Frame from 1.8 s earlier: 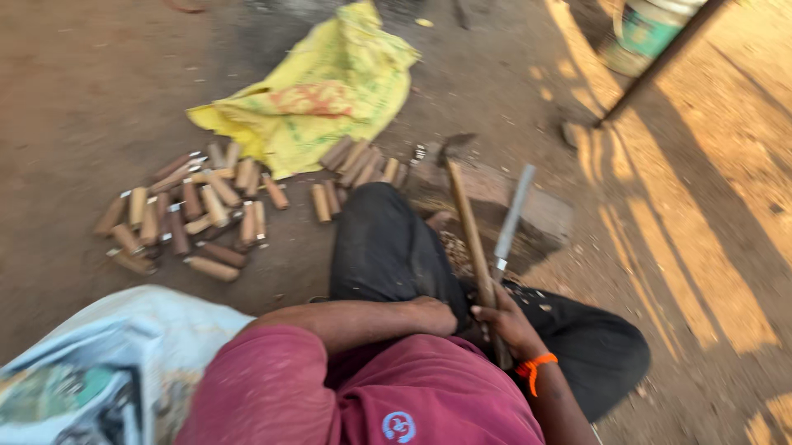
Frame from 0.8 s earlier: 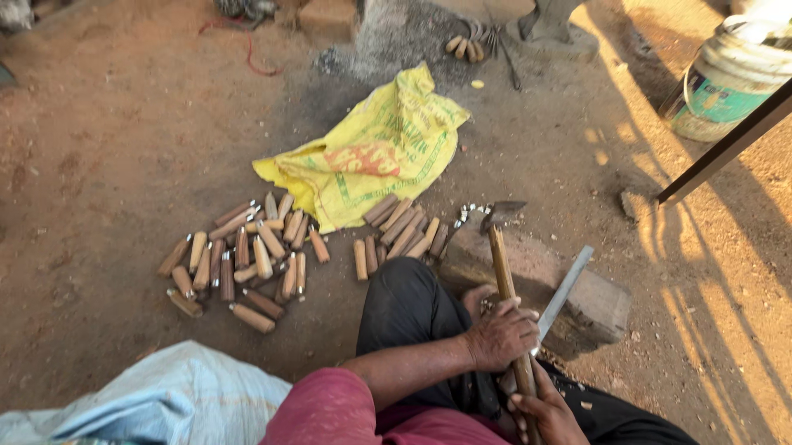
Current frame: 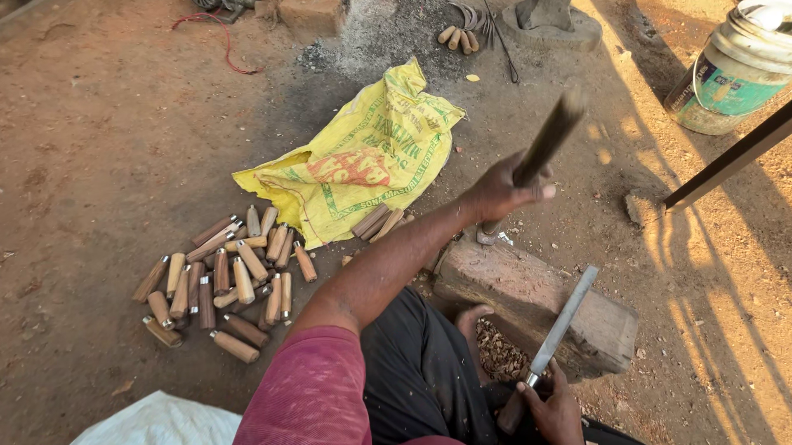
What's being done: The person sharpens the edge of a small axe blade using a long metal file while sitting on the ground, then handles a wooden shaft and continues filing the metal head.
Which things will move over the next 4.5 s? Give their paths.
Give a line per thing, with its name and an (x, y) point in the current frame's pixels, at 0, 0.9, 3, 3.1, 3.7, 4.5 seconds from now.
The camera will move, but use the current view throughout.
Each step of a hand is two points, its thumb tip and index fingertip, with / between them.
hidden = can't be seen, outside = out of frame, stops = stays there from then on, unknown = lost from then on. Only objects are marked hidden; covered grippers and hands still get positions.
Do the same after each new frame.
small axe (adze) with long wooden handle: (532, 163) (552, 116) (401, 157) (411, 190) (439, 232) (428, 210)
long metal file with dark handle: (557, 331) (558, 334) (561, 333) (569, 333) (517, 257) (514, 299)
left hand: (556, 195)/(545, 178) (566, 140)/(552, 137) (437, 199)/(437, 200) (432, 200)/(432, 197) (450, 197)/(443, 193) (441, 177)/(433, 177)
right hand: (521, 387)/(556, 362) (513, 386)/(552, 365) (523, 384)/(560, 353) (535, 391)/(566, 357) (526, 337)/(537, 292) (510, 367)/(529, 326)

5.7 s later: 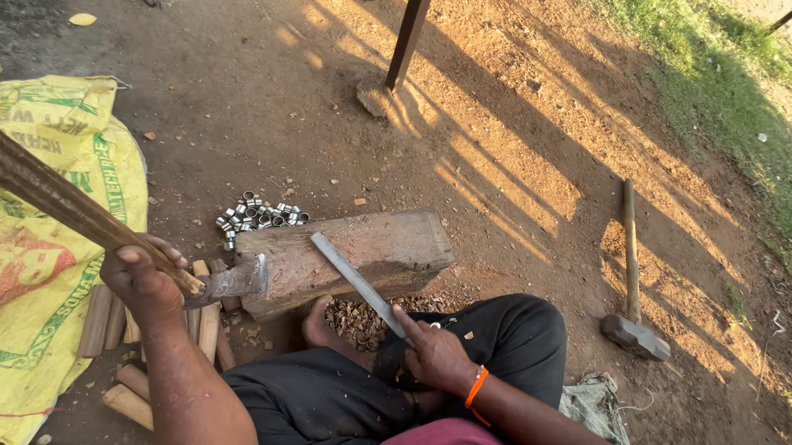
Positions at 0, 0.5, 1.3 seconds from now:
small axe (adze) with long wooden handle: (101, 230) (133, 217) (135, 201)
long metal file with dark handle: (365, 292) (370, 290) (380, 287)
left hand: (129, 255)/(156, 251) (158, 242)/(175, 238) (163, 242)/(188, 235)
right hand: (410, 354)/(400, 305) (413, 346)/(409, 301) (416, 335)/(423, 285)

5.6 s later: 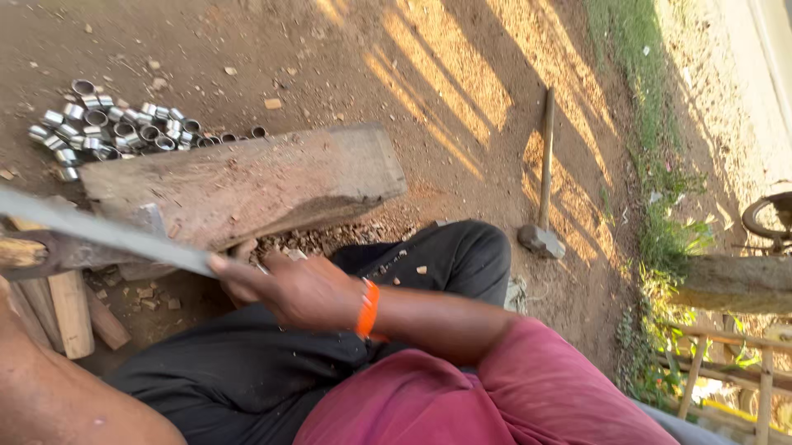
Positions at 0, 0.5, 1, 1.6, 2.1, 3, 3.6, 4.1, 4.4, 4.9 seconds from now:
small axe (adze) with long wooden handle: hidden (23, 265) (1, 268) (42, 273) (18, 295) (28, 291) (27, 294) (33, 284) (15, 298) (9, 301)
long metal file with dark handle: (118, 236) (80, 226) (52, 207) (88, 201) (100, 226) (66, 220) (96, 272) (80, 240) (102, 270) (112, 264)
right hand: (266, 294)/(215, 261) (224, 288)/(182, 249) (209, 265)/(160, 225) (187, 238)/(145, 210) (191, 258)/(153, 227) (171, 249)/(123, 221) (217, 311)/(166, 286) (198, 277)/(148, 252) (223, 310)/(173, 286) (234, 298)/(181, 279)

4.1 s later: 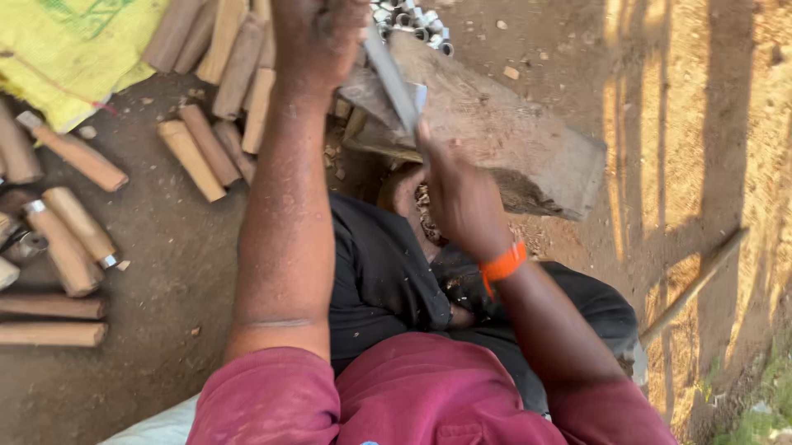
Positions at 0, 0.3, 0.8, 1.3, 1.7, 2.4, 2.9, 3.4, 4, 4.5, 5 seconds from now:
small axe (adze) with long wooden handle: (360, 90) (351, 93) (356, 93) (365, 88) (363, 90) (375, 88) (371, 88) outside outside (220, 27) (270, 132)
long metal file with dark handle: (392, 82) (384, 114) (392, 115) (395, 102) (400, 110) (396, 36) (392, 58) (487, 79) (558, 166) (558, 240) (526, 226)
left hand: outside/(353, 22) outside/(346, 17) outside/(345, 17) outside/(351, 9) outside/(352, 2) outside/(357, 0) outside/(353, 1) outside (328, 2)/(350, 44) (306, 23)/(337, 5) (287, 107)/(312, 125)
right hand: (430, 172)/(424, 127) (427, 210)/(419, 166) (440, 209)/(427, 165) (441, 189)/(430, 154) (440, 197)/(433, 156) (441, 118)/(427, 72) (434, 162)/(426, 130) (485, 194)/(504, 147) (509, 244)/(528, 211) (519, 332)/(539, 288) (485, 317)/(509, 270)

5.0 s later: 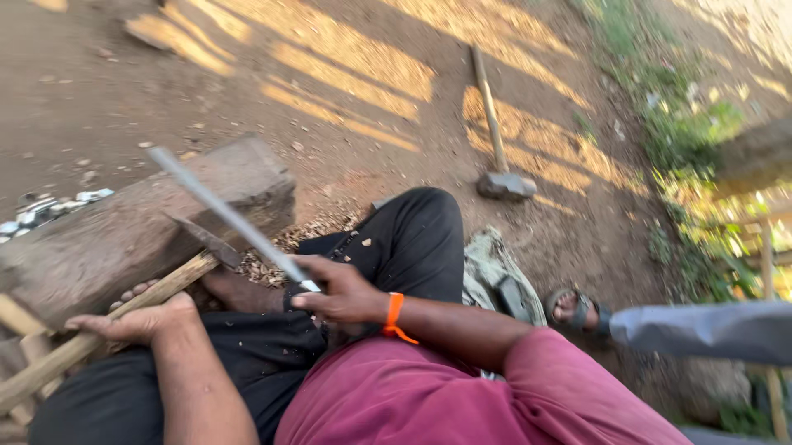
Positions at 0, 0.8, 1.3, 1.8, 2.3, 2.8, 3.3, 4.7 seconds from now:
small axe (adze) with long wooden handle: (77, 349) (102, 326) (69, 350) (93, 361) (129, 338) (132, 324) (142, 316) (196, 235)
long metal file with dark handle: (238, 224) (239, 233) (305, 212) outside (312, 233) (273, 234) (287, 225) outside
left hand: (63, 326)/(112, 311) (159, 276)/(172, 261) (209, 273)/(186, 277) (241, 277)/(200, 269) (242, 251)/(196, 251) (223, 235)/(178, 233) (222, 226)/(173, 230) (240, 223)/(197, 226)
right hand: (294, 300)/(285, 253) (283, 295)/(272, 262) (309, 223)/(303, 204) outside (343, 284)/(328, 269) (334, 311)/(310, 270) (341, 300)/(321, 263) outside

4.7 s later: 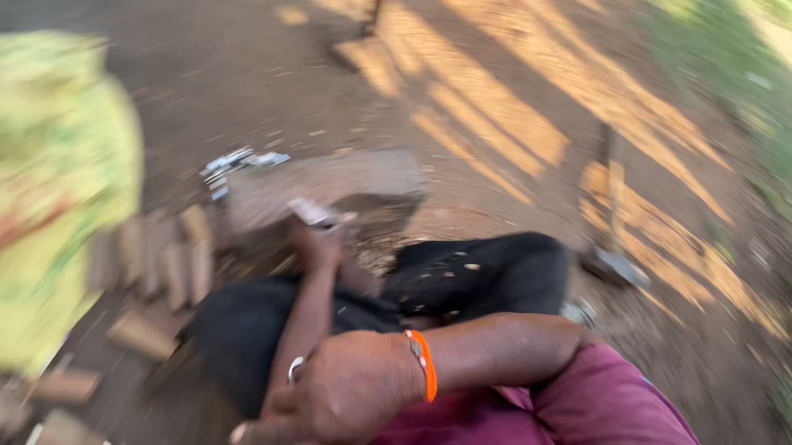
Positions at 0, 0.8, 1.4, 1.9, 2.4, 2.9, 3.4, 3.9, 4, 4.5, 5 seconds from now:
small axe (adze) with long wooden handle: (312, 215) (291, 244) (320, 233) (336, 234) (285, 288) (286, 291) (280, 287) (283, 286) (278, 292) (283, 285) (282, 285)
long metal file with dark handle: (297, 371) (382, 294) (322, 221) (312, 226) (307, 223) (299, 220) (303, 225) (301, 216) (291, 225) (304, 223) (304, 226)
left hand: (348, 218)/(315, 209) (323, 253)/(293, 223) (349, 245)/(322, 226) (347, 239)/(336, 231) (345, 239)/(339, 230) (349, 245)/(333, 234) (341, 241)/(335, 233) (342, 241)/(332, 232) (339, 242)/(335, 236) (345, 236)/(342, 234) (346, 239)/(338, 230)
right hand: outside/(241, 433) (392, 327)/(382, 295) (369, 279)/(358, 243) (369, 277)/(354, 250) (354, 269)/(343, 243) (351, 266)/(339, 242) (357, 278)/(338, 242) (347, 264)/(336, 237) (340, 273)/(325, 245) (356, 273)/(342, 248) (354, 283)/(344, 259)

